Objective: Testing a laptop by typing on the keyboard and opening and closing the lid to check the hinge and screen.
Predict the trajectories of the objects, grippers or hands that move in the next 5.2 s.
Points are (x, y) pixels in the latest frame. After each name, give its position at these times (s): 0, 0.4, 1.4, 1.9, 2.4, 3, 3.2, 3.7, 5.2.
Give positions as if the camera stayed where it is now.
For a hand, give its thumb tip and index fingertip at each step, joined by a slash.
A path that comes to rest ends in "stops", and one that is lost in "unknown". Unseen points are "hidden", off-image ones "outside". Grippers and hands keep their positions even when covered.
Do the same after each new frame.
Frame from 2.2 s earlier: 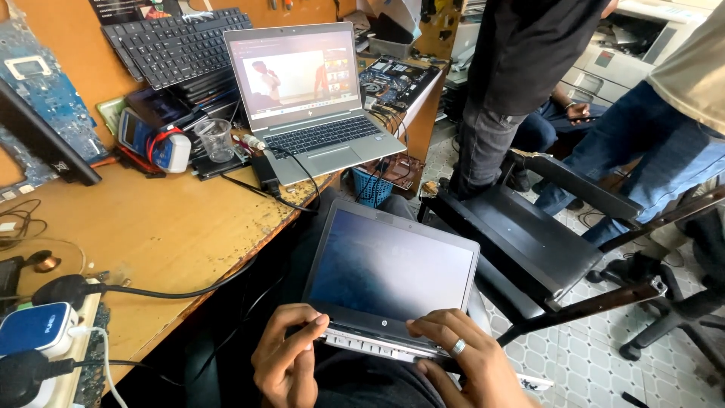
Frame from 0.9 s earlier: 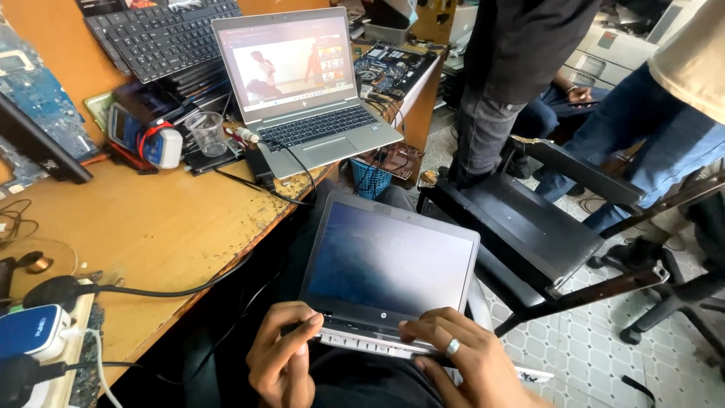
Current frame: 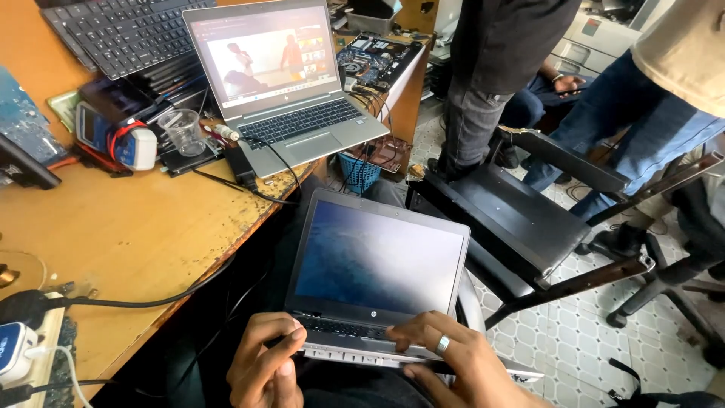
dark gray HP laptop: (379, 283) (380, 283) (380, 283) (389, 286) (391, 286) (389, 285) (388, 285) (393, 289) (391, 302)
left hand: (283, 361)/(304, 332) (282, 360)/(304, 332) (285, 363)/(302, 329) (300, 366)/(292, 333) (316, 358)/(291, 329) (319, 356)/(295, 333) (319, 356)/(293, 331) (316, 362)/(294, 341) (296, 369)/(275, 348)
right hand: (402, 368)/(386, 331) (400, 366)/(389, 328) (399, 365)/(388, 339) (407, 380)/(386, 353) (404, 382)/(385, 362) (410, 396)/(395, 348) (426, 365)/(406, 321) (482, 350)/(465, 339) (479, 335)/(440, 286)

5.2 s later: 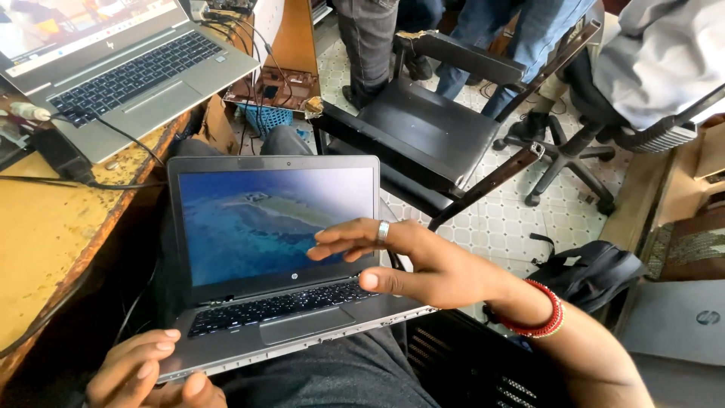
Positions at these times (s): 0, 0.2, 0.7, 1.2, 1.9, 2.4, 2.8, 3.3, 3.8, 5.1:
left hand: (188, 373)/(147, 365) (190, 374)/(149, 365) (198, 370)/(151, 363) (196, 378)/(163, 366) (301, 350)/(288, 323) (316, 331)/(285, 296) (305, 337)/(323, 316) (307, 340)/(320, 304) stops
right hand: (359, 283)/(316, 238) (350, 297)/(306, 253) (356, 345)/(305, 283) (423, 327)/(400, 292) (429, 322)/(436, 309) (427, 322)/(437, 312) (427, 318)/(438, 306) (426, 320)/(435, 307) stops

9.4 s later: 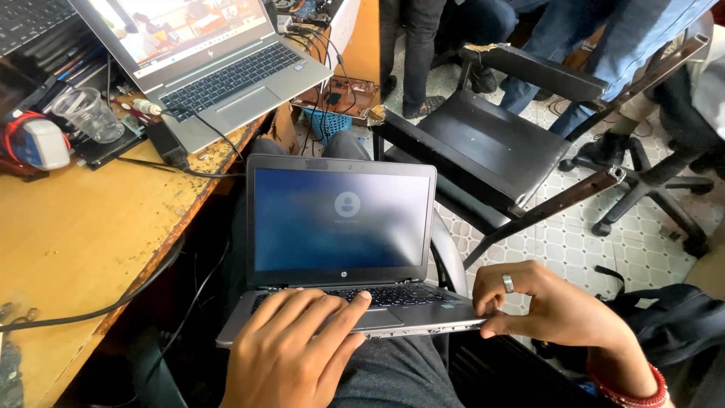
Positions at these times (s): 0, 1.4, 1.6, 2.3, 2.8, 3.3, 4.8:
dark gray HP laptop: (343, 255) (341, 255) (341, 255) (341, 253) (331, 250) (316, 252) (309, 257)
right hand: (475, 337)/(479, 321) (478, 337)/(480, 321) (478, 337)/(481, 321) (483, 336)/(465, 309) (283, 139)/(279, 101) (221, 129)/(225, 81) (253, 143)/(234, 126)

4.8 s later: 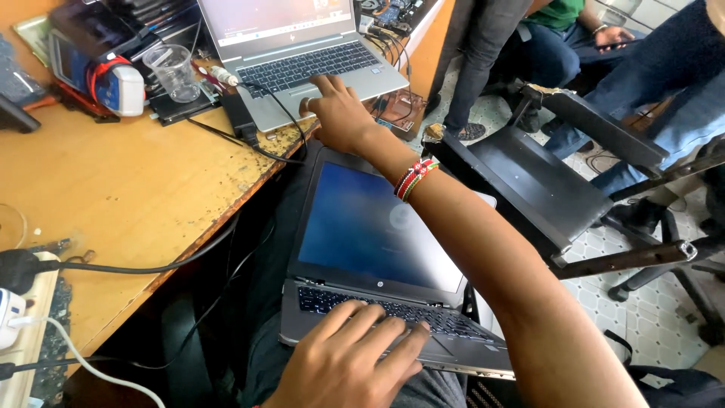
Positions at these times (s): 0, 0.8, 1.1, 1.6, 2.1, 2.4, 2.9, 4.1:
left hand: (424, 351)/(423, 327) (425, 350)/(421, 326) (424, 350)/(420, 326) (424, 352)/(418, 326) (423, 350)/(419, 325) (422, 351)/(420, 325) (423, 347)/(420, 319) (397, 350)/(406, 344)
right hand: (316, 134)/(302, 115) (323, 121)/(307, 129) (323, 123)/(317, 127) (321, 124)/(324, 124) (322, 122)/(322, 123) (329, 117)/(324, 116) (405, 195)/(398, 167) (454, 203)/(454, 182)

